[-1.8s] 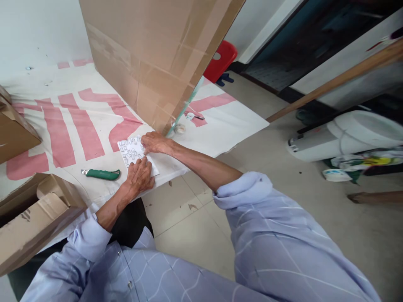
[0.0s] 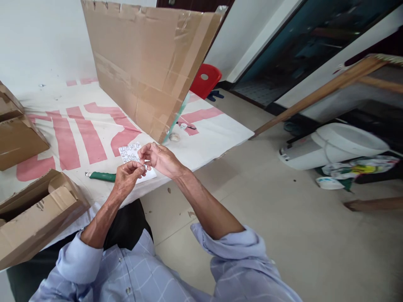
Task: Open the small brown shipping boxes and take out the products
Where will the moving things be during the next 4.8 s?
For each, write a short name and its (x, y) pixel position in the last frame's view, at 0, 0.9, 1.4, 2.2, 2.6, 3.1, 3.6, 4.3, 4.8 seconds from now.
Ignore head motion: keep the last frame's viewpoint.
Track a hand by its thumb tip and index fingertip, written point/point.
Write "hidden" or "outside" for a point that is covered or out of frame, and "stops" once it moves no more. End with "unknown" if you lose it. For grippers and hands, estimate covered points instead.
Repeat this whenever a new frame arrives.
tiny white label scrap: (145, 167) (145, 165) (145, 170) (148, 179) (139, 166) (134, 165) (133, 167) hidden hidden
left hand: (149, 167)/(144, 171) (148, 164)/(144, 171) (148, 169)/(143, 176) (150, 179)/(150, 185) (140, 188)/(144, 187) (135, 187)/(140, 187) (133, 184)/(137, 185) (134, 183)/(138, 180) (136, 182)/(138, 180)
right hand: (151, 142)/(143, 154) (145, 166)/(144, 169) (143, 170)/(144, 173) (150, 177)/(150, 180) (140, 167)/(142, 169) (134, 165)/(133, 167) (135, 166)/(134, 168) (133, 166)/(135, 167) (135, 164)/(134, 165)

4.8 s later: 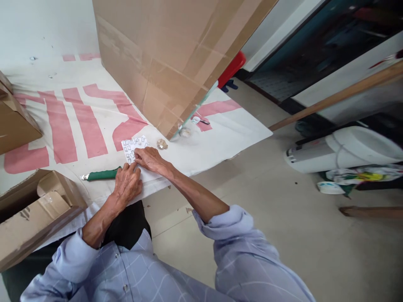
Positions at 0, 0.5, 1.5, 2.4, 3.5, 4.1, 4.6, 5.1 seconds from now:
green utility knife: (102, 175) (93, 172) (99, 171) stops
left hand: (137, 181)/(140, 178) (114, 175)/(120, 175) (139, 171)/(140, 166) (140, 171)/(142, 169) (142, 170)/(143, 164) (141, 169)/(144, 158) (143, 166)/(144, 160) (142, 165)/(143, 159)
right hand: (137, 160)/(136, 161) (158, 161)/(158, 164) (142, 150)/(137, 153) (151, 153)/(145, 154) (148, 162)/(141, 162) (148, 164)/(140, 161) (149, 164)/(141, 162) (149, 163)/(142, 164)

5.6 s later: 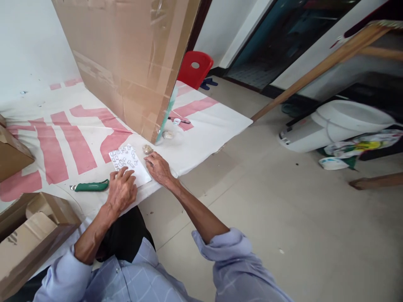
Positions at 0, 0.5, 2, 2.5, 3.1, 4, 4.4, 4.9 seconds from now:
small brown box with open flaps: (33, 237) (33, 237) (33, 237) (33, 237) (33, 237) (33, 237) (33, 237) (42, 235)
left hand: (132, 184)/(135, 180) (135, 192)/(136, 194) (138, 198)/(139, 191) (138, 198)/(140, 191) (138, 198)/(139, 190) (140, 198)/(141, 190) (146, 206)/(143, 202) outside
right hand: (147, 162)/(141, 161) (139, 160)/(133, 160) (133, 162)/(128, 165) (134, 162)/(128, 163) (137, 165)/(130, 168) (149, 153)/(146, 148) (148, 153)/(145, 150) (41, 235)/(37, 230)

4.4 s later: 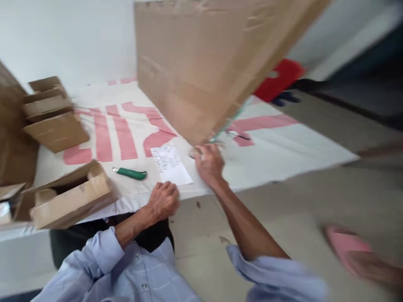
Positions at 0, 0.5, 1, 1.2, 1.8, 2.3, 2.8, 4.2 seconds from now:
small brown box with open flaps: (68, 196) (83, 195) (94, 186) (95, 186) (98, 192) (93, 192) (93, 197) (71, 204)
white and pink soft product pack: hidden hidden (46, 218) (46, 218) (46, 218) (46, 218) (47, 222) (28, 143)
left hand: (177, 203)/(175, 198) (55, 210)/(60, 203) (44, 206)/(53, 190) (55, 205)/(59, 186) (72, 210)/(68, 190) (40, 208)/(39, 190) (52, 248)/(40, 191) (28, 131)/(52, 131)
right hand: (192, 153)/(189, 150) (96, 190)/(93, 185) (97, 215)/(92, 221) (99, 216)/(94, 219) (97, 201)/(105, 195) (105, 196)/(102, 192) (101, 202)/(97, 192) (70, 112)/(64, 123)

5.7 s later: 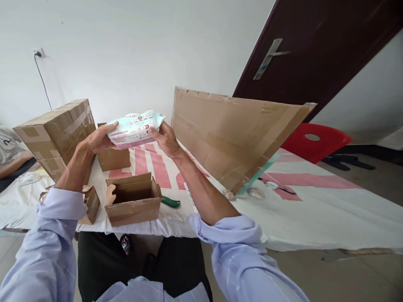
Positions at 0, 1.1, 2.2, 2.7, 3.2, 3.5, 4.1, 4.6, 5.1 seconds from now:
small brown box with open flaps: (133, 200) (137, 195) (139, 194) (143, 179) (119, 164) (113, 160) (111, 153) stops
small brown box with torn barcode label: (87, 204) (87, 204) (87, 204) (87, 204) (87, 204) (87, 204) (87, 204) (87, 204) (127, 202)
white and pink soft product pack: (135, 129) (121, 169) (117, 157) (117, 153) hidden hidden hidden hidden hidden
left hand: (118, 123)/(127, 130) (114, 175)/(117, 165) (119, 160)/(115, 154) (129, 187)/(134, 177) (118, 173)/(120, 171) (117, 162)/(118, 162) (120, 161)/(120, 149) (66, 214)/(54, 190) (109, 217)/(101, 190)
right hand: (145, 130)/(141, 117) (146, 182)/(146, 185) (152, 181)/(150, 186) (151, 167)/(152, 172) (137, 151)/(138, 157) (145, 175)/(144, 172) (167, 203)/(168, 201) (169, 205)/(171, 206) (168, 203)/(169, 201)

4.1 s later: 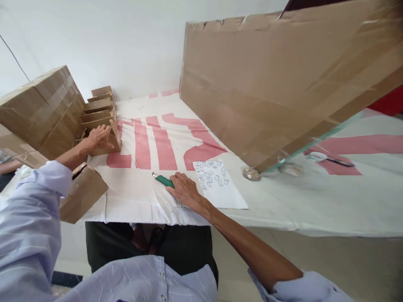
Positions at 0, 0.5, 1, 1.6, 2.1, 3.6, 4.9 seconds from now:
small brown box with torn barcode label: (83, 193) (83, 193) (120, 195) (121, 197) (123, 197) (125, 193) (147, 207)
left hand: (112, 145)/(110, 131) (55, 216)/(42, 188) (101, 214)/(92, 184) (109, 213)/(103, 189) (109, 207)/(105, 187) (126, 203)/(127, 185) (192, 188)/(186, 193)
right hand: (170, 187)/(170, 184) (172, 189)/(174, 189) (170, 186)/(172, 184) (136, 186)/(136, 187) (133, 185)/(139, 192) (130, 185)/(128, 189) (202, 210)/(187, 181)

